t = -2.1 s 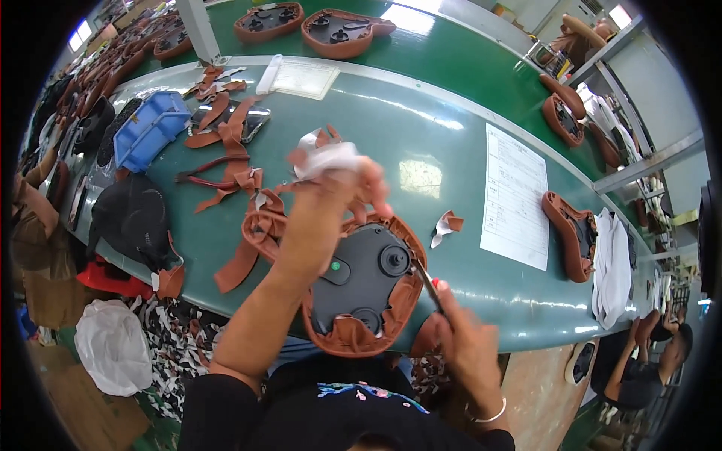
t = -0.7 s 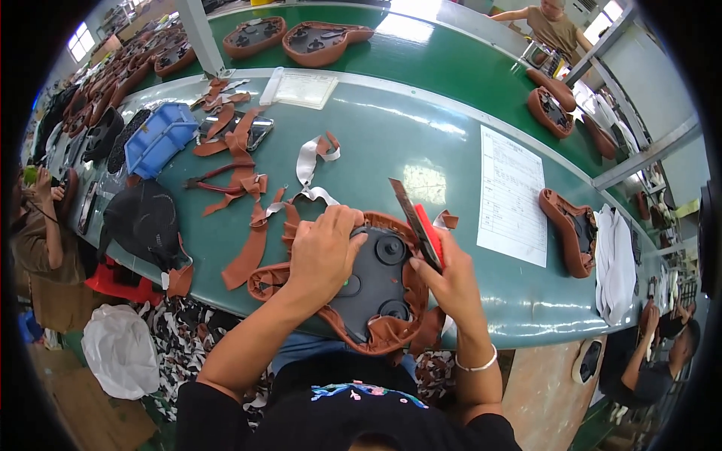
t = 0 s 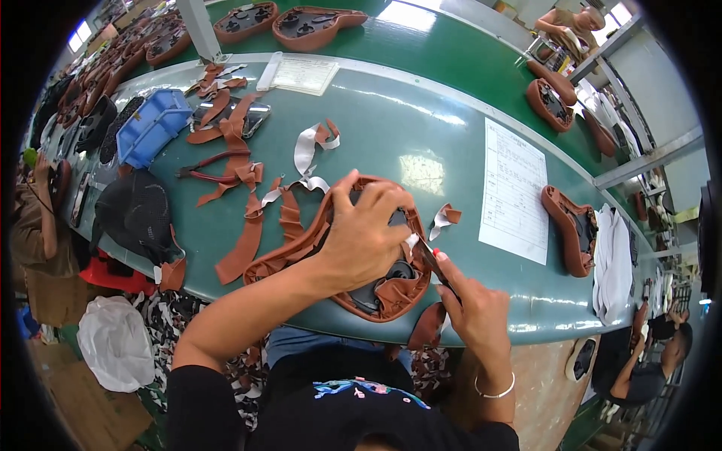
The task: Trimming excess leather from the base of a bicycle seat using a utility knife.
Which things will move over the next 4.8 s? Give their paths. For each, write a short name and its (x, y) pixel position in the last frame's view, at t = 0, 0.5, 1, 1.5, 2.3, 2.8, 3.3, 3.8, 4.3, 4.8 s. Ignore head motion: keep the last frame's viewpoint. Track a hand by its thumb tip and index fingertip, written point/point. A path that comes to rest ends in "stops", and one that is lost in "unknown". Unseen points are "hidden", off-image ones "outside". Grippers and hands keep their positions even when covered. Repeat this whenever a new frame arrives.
red utility knife: (435, 265) (430, 269) (436, 308) (442, 338) (531, 111) (516, 116) (472, 257) (434, 282) (415, 229) (453, 246)
brown bicycle seat: (355, 250) (371, 316) (359, 327) (366, 309) outside stops
brown bicycle seat: (549, 104) (549, 104) (549, 104) (549, 104) (531, 80) (504, 79) (359, 216) (356, 229) (332, 262) (358, 275)
brown and white leather strip: (408, 241) (339, 266) (387, 274) (374, 215) hidden hidden hidden hidden hidden hidden
left hand: (400, 246)/(398, 242) (336, 256)/(338, 254) (388, 300)/(389, 276) (357, 220)/(352, 213) (397, 169)/(391, 165) (387, 156)/(381, 158) (351, 159)/(351, 162) (355, 175)/(346, 179) (298, 214)/(290, 204) (409, 247)/(411, 237)
right hand: (442, 297)/(445, 263) (454, 293)/(429, 261) (453, 342)/(447, 299) (441, 360)/(464, 324) (522, 108)/(526, 107) (503, 116)/(507, 112) (456, 287)/(473, 246) (432, 310)/(434, 273) (408, 255)/(421, 212) (440, 267)/(463, 228)

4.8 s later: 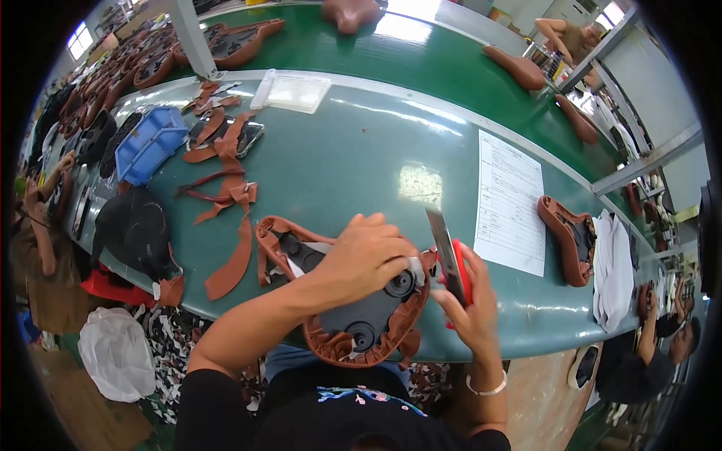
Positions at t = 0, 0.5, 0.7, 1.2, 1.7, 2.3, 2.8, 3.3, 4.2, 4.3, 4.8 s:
red utility knife: (450, 265) (433, 316) (431, 313) (432, 281) (455, 331) (439, 307) (480, 299) (563, 246) (540, 278) (477, 295) (428, 280)
brown bicycle seat: (355, 293) (358, 297) (357, 298) (353, 257) (372, 330) (373, 280) (369, 289) (348, 270) (351, 33) stops
brown bicycle seat: (567, 238) (567, 238) (567, 238) (567, 238) (567, 238) (567, 238) (567, 238) (576, 246) (504, 230) (420, 247) (334, 258)
thin brown and white leather strip: (419, 268) (400, 253) (402, 248) (391, 207) (99, 254) (392, 175) (392, 175) (392, 175) hidden hidden hidden
left hand: (406, 266)/(408, 256) (397, 238)/(381, 253) (391, 235)/(386, 251) (368, 160)/(370, 177) (58, 215)/(59, 239) (356, 296)/(322, 227) (351, 324)/(298, 266) (315, 249)/(326, 204) (450, 242)/(440, 230) (417, 219)/(409, 214) (335, 211)/(328, 208)
right hand: (437, 286)/(461, 247) (435, 349)/(444, 313) (429, 342)/(446, 301) (445, 313)/(444, 277) (459, 357)/(447, 323) (438, 329)/(450, 295) (449, 316)/(488, 282) (539, 251)/(552, 243) (528, 277)/(536, 268) (459, 308)/(469, 287) (437, 305)/(421, 275)

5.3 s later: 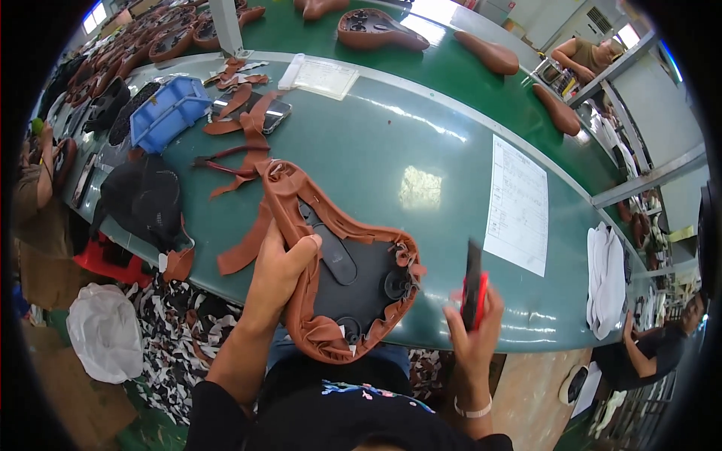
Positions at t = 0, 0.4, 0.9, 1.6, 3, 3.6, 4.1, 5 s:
red utility knife: (473, 291) (486, 242) (440, 266) (443, 254) (457, 299) (448, 334) (459, 326) (465, 58)
brown bicycle seat: (338, 271) (366, 265) (366, 268) (370, 240) (371, 313) (387, 295) (374, 310) (397, 24)
long brown and white leather strip: hidden (446, 257) (398, 243) (405, 233) (393, 338) (356, 213) (431, 170) (431, 170)
left hand: (317, 241)/(309, 227) (353, 260)/(350, 210) (416, 240)/(416, 235) (398, 227)/(395, 210) (387, 337)/(392, 330) (339, 162)/(359, 163) (378, 274)/(369, 256) (407, 170)/(402, 167)
right hand: (445, 310)/(475, 277) (461, 261)/(476, 241) (442, 291)/(449, 255) (452, 277)/(457, 247) (468, 320)/(461, 283) (453, 366)/(454, 329) (446, 339)/(452, 331) (458, 48)/(462, 49)

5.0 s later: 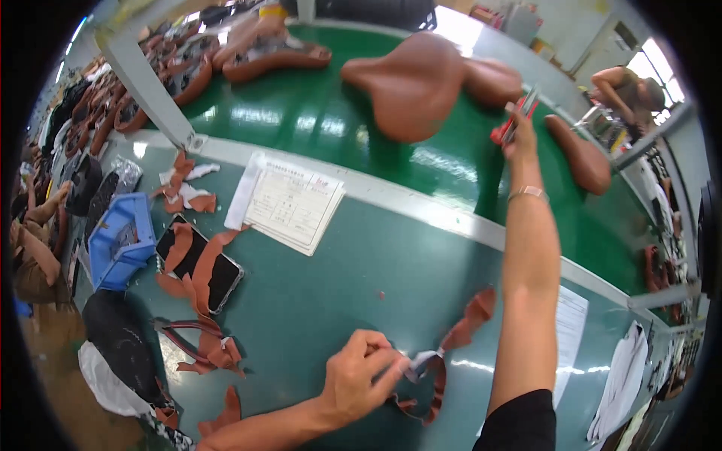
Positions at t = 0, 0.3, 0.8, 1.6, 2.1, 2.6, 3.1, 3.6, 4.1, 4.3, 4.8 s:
red utility knife: (517, 118) (515, 94) (494, 383) outside outside outside outside outside outside outside outside
brown bicycle seat: (412, 85) (220, 332) stops
brown bicycle seat: (492, 82) (483, 66) (553, 278) outside outside outside outside outside outside outside hidden
long brown and white leather strip: hidden hidden hidden hidden hidden outside outside (345, 446) outside outside hidden
left hand: (404, 365)/(398, 358) (414, 380)/(408, 377) (392, 346)/(395, 327) (329, 444)/(327, 403) outside/(260, 423) outside outside (329, 427)/(319, 406) outside outside unknown
right hand: (508, 104)/(513, 104) (501, 83)/(513, 75) (492, 378)/(494, 370) outside outside outside outside outside outside outside outside

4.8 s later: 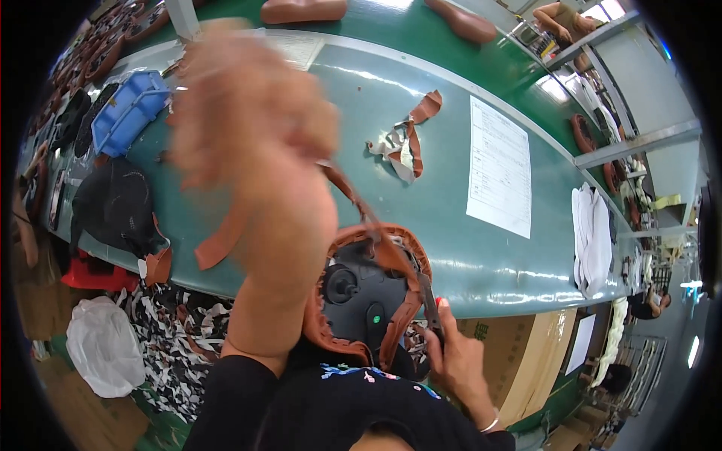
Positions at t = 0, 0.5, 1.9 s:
red utility knife: (433, 313) (441, 303) (450, 60)
brown bicycle seat: (367, 295) (377, 301) outside
brown bicycle seat: (464, 21) (464, 21) (442, 26)
long brown and white leather strip: (350, 194) (261, 176) hidden
left hand: (220, 34)/(255, 103) (338, 186)/(319, 158) (375, 118)/(367, 124)
right hand: (428, 334)/(443, 298) (429, 319)/(436, 301) (437, 66)/(443, 53)

